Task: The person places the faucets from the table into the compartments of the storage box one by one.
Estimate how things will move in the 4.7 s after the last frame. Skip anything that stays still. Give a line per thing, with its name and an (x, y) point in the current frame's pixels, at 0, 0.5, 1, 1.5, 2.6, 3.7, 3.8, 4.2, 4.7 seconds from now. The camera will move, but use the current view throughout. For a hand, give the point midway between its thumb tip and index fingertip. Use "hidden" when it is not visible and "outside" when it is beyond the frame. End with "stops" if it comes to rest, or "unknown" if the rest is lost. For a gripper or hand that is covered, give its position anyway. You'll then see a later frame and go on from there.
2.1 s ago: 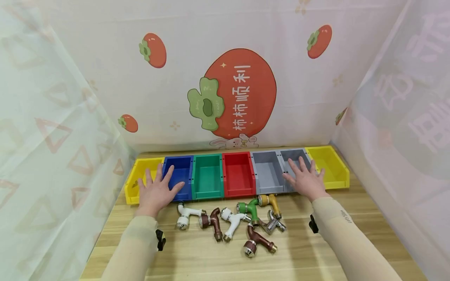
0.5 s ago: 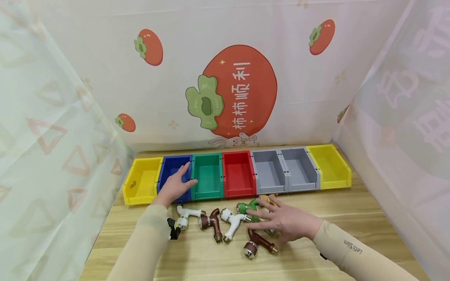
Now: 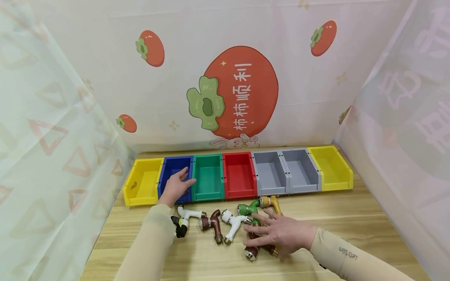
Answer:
brown faucet: (257, 245) (257, 245) (254, 247) (249, 239) (294, 173) (323, 162) (323, 161) (325, 160) (330, 161)
right hand: (259, 253) (258, 253) (252, 252) (244, 247) (288, 184) (320, 170) (321, 170) (322, 167) (326, 169)

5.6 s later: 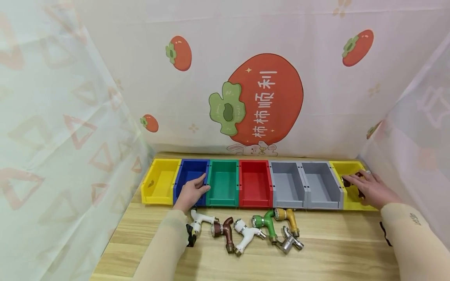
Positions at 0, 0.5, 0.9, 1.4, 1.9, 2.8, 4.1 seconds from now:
yellow faucet: (288, 215) (288, 215) (288, 215) (288, 215) (288, 215) (288, 217) (298, 225)
right hand: (350, 190) (348, 194) (347, 194) (327, 192) (305, 210) (286, 232) (295, 237)

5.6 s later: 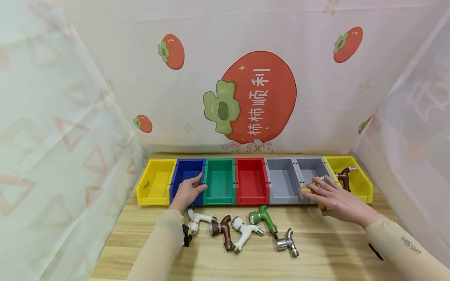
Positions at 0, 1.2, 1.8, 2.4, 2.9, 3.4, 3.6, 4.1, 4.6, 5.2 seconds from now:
yellow faucet: (314, 191) (318, 179) (317, 178) (315, 179) stops
silver metal faucet: (288, 244) (288, 244) (288, 244) (288, 244) (288, 244) (288, 244) (288, 244) (288, 244) (290, 241) (295, 233)
right hand: (311, 206) (315, 191) (313, 188) (310, 188) (303, 200) (291, 220) (283, 234) (284, 259) (286, 256) (293, 239)

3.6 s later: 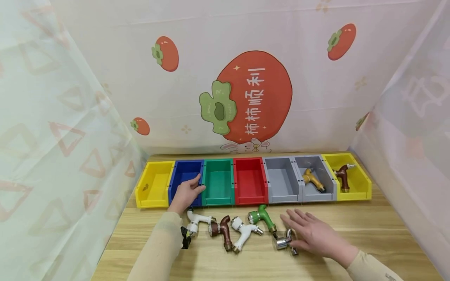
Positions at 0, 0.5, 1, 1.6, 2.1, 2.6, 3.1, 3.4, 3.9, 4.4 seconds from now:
silver metal faucet: (286, 243) (286, 243) (287, 239) (293, 231) (292, 231) (290, 229) (290, 227) (292, 226) (292, 226) (290, 212)
right hand: (282, 233) (283, 258) (285, 255) (292, 238) (290, 238) (286, 235) (285, 232) (286, 228) (288, 226) (285, 211)

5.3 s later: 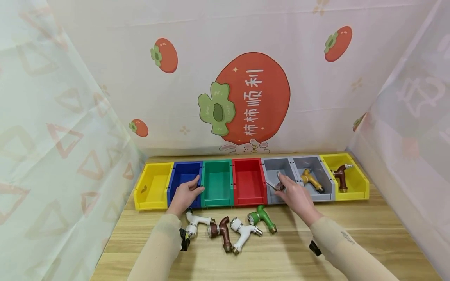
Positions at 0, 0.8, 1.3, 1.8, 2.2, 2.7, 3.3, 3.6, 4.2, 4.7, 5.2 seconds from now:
green faucet: (262, 217) (262, 217) (262, 217) (262, 217) (262, 217) (262, 221) (263, 222) (265, 223) (265, 224) (264, 219) (260, 206)
right hand: (274, 185) (274, 182) (267, 196) (262, 222) (262, 231) (262, 234) (262, 236) (261, 236) (260, 236) (259, 232) (255, 217)

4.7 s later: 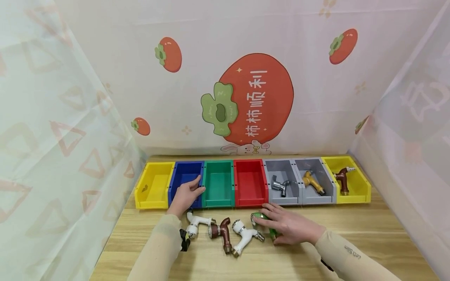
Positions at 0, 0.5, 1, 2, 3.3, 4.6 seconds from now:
green faucet: (265, 221) (262, 207) (256, 194) (252, 182) stops
left hand: (199, 182) (199, 182) (199, 182) (199, 182) (199, 182) (224, 204)
right hand: (260, 233) (257, 218) (252, 206) (246, 192) (247, 190) (297, 175)

